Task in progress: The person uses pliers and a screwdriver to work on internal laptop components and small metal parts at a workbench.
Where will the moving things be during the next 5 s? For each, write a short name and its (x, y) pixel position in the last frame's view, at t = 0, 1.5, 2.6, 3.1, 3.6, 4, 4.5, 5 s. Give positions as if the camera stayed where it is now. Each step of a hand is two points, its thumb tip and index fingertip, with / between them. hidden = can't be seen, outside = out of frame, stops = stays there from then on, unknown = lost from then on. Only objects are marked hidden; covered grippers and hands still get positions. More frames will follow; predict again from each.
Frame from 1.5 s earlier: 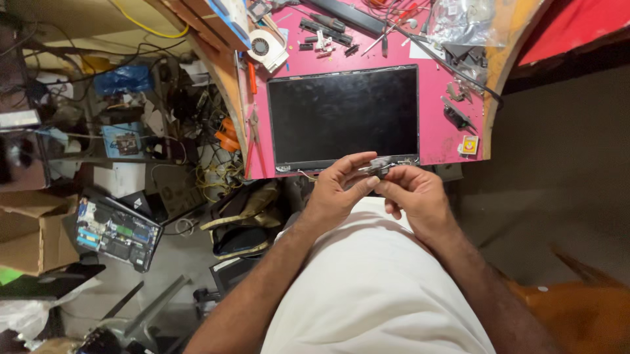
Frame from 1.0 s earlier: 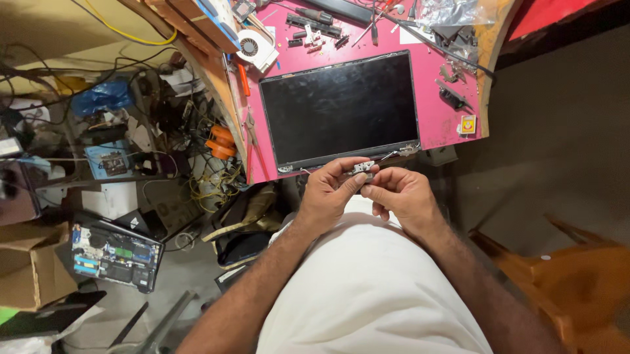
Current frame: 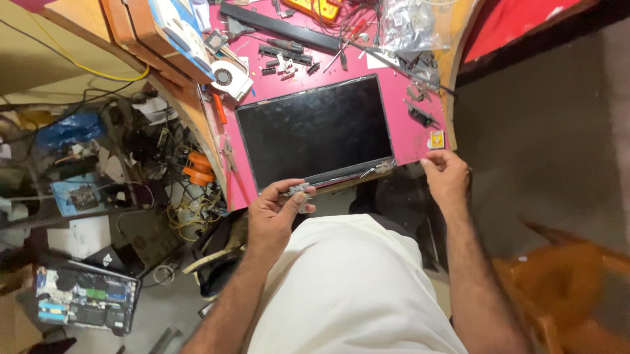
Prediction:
small metal laptop hinge: (300, 191) (297, 201) (297, 218) (325, 208) (342, 202) (347, 199) (324, 208) (275, 238)
red-handled pliers: (230, 163) (230, 163) (230, 163) (230, 163) (230, 163) (217, 187) (236, 239) (262, 292)
left hand: (301, 195)/(303, 183) (303, 205)/(298, 193) (299, 225)/(293, 211) (252, 195)/(239, 192) (229, 187)/(209, 184) (227, 193)/(199, 187) (237, 262)/(226, 258) (253, 324)/(246, 293)
right hand: (425, 160)/(429, 157) (447, 138)/(452, 129) (308, 221)/(299, 208) (332, 206)/(326, 203) (351, 200)/(344, 196) (357, 198)/(350, 194) (334, 207)/(329, 202) (284, 236)/(280, 229)

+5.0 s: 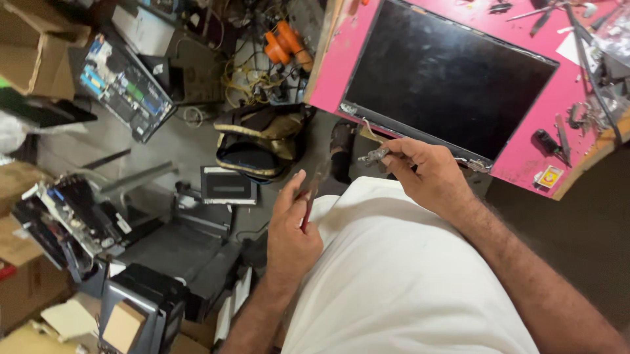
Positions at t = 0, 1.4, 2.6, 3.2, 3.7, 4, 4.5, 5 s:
small metal laptop hinge: (374, 155) (347, 164) (344, 165) (342, 165) (341, 165) (338, 164) (338, 165) (336, 170)
red-handled pliers: (312, 195) (331, 187) (329, 189) (330, 187) (332, 188) (331, 187) (331, 186) (323, 193)
left hand: (303, 221)/(313, 190) (316, 217)/(319, 197) (312, 217)/(313, 206) (314, 220)/(313, 204) (319, 215)/(315, 211) (323, 208)/(311, 204) (319, 207)/(311, 206) (324, 206)/(314, 202)
right hand: (387, 160)/(384, 150) (356, 169)/(354, 153) (353, 167)/(350, 155) (351, 165)/(347, 153) (350, 166)/(346, 154) (346, 166)/(343, 155) (344, 170)/(341, 159) (357, 172)/(350, 155)

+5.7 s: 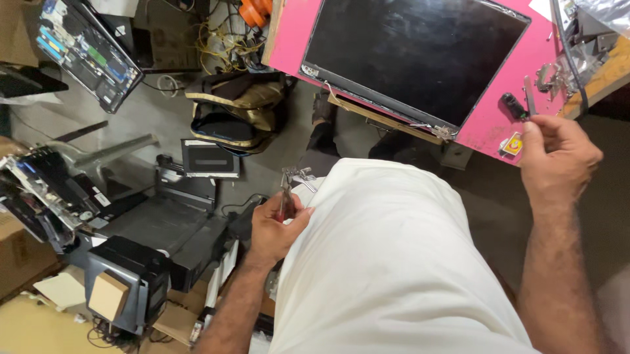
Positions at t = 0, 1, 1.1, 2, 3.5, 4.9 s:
small metal laptop hinge: (298, 177) (402, 172) (443, 162) (501, 136) stops
red-handled pliers: (286, 198) (375, 186) (410, 176) (477, 160) (480, 163) (478, 157)
black and green stubby screwdriver: (514, 106) (530, 115) (541, 114) (559, 129) (564, 117) (552, 121)
left hand: (309, 211)/(300, 211) (394, 208)/(384, 205) (423, 199)/(411, 196) (490, 189)/(480, 180) (492, 191)/(484, 185) (485, 186)/(476, 181)
right hand: (529, 129)/(532, 124) (532, 123)/(550, 102) (545, 127)/(569, 100) (569, 128)/(588, 119) (565, 113)/(578, 108) (548, 119)/(542, 117)

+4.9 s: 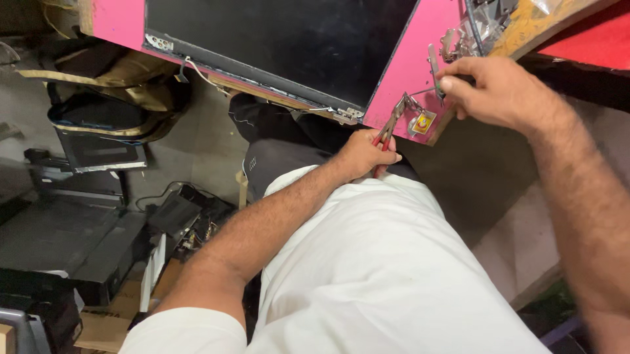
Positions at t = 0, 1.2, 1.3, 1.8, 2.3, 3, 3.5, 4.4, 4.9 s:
small metal laptop hinge: (411, 103) (398, 96) (372, 132) (390, 101) (390, 101) (390, 101) (390, 101) (390, 101) (414, 89)
red-handled pliers: (390, 127) (384, 122) (373, 119) (382, 136) (401, 190) (378, 212) (373, 209) (372, 179) (324, 152)
black and green stubby screwdriver: (453, 84) hidden hidden (497, 90) (529, 182) (460, 220) (434, 206) (431, 138) (425, 98)
left hand: (398, 156)/(390, 152) (394, 150)/(387, 148) (395, 151)/(389, 145) (383, 166)/(375, 163) (376, 194)/(376, 186) (380, 227)/(379, 216) (376, 233)/(368, 223) (367, 192)/(375, 182) (324, 164)/(333, 152)
right hand: (446, 85)/(442, 82) (429, 107)/(416, 91) (404, 121)/(379, 103) (527, 108)/(491, 90) (529, 181)/(527, 171) (463, 219)/(461, 208) (418, 203)/(428, 200) (416, 124)/(422, 129) (413, 92)/(426, 79)

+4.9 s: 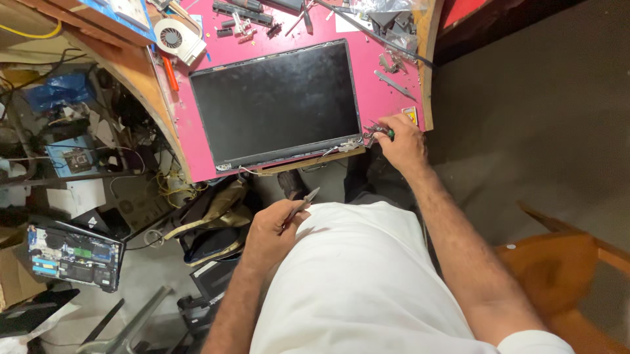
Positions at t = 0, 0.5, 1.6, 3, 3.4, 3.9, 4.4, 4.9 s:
small metal laptop hinge: (375, 132) (383, 136) (372, 263) (450, 268) (423, 264) (463, 199) (464, 169) (460, 182)
red-handled pliers: (299, 206) (300, 202) (294, 215) (302, 218) (340, 229) (408, 203) (420, 186) (423, 180)
black and green stubby screwdriver: (389, 133) (401, 141) (408, 254) (471, 286) (444, 285) (496, 214) (501, 178) (495, 193)
left hand: (303, 214)/(306, 204) (305, 214)/(307, 201) (297, 227)/(304, 232) (296, 235)/(298, 235) (307, 247)/(333, 248) (377, 228)/(407, 221) (391, 216)/(412, 197) (390, 201)/(406, 184)
right hand: (377, 134)/(380, 121) (388, 134)/(389, 129) (387, 260)/(386, 262) (457, 271)/(465, 270) (426, 271)/(432, 261) (473, 202)/(477, 198) (476, 173)/(478, 165) (472, 184)/(474, 176)

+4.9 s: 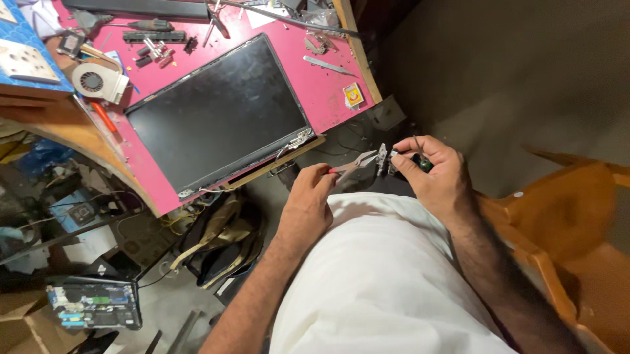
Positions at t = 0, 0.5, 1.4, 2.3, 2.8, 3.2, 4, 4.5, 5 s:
small metal laptop hinge: (386, 159) (384, 161) (388, 159) (396, 154) (379, 136) (368, 116) (362, 112) (365, 114) (397, 87)
red-handled pliers: (351, 166) (354, 165) (356, 165) (367, 161) (366, 155) (371, 144) (373, 136) stops
black and green stubby screwdriver: (422, 162) (422, 164) (424, 161) (427, 158) (434, 152) (433, 132) (382, 101) (371, 106) hidden
left hand: (325, 197)/(334, 175) (328, 195)/(335, 176) (344, 186)/(336, 161) (365, 179)/(352, 171) (384, 192)/(359, 183) (400, 172)/(378, 168) (406, 164)/(385, 162) (405, 165)/(385, 163) (409, 171)/(389, 166)
right hand: (396, 159)/(397, 150) (395, 160)/(394, 153) (397, 157)/(397, 149) (404, 153)/(408, 145) (411, 145)/(416, 138) (425, 139)/(424, 113) (384, 106)/(386, 95) (373, 102)/(389, 101) (390, 143)/(393, 138)

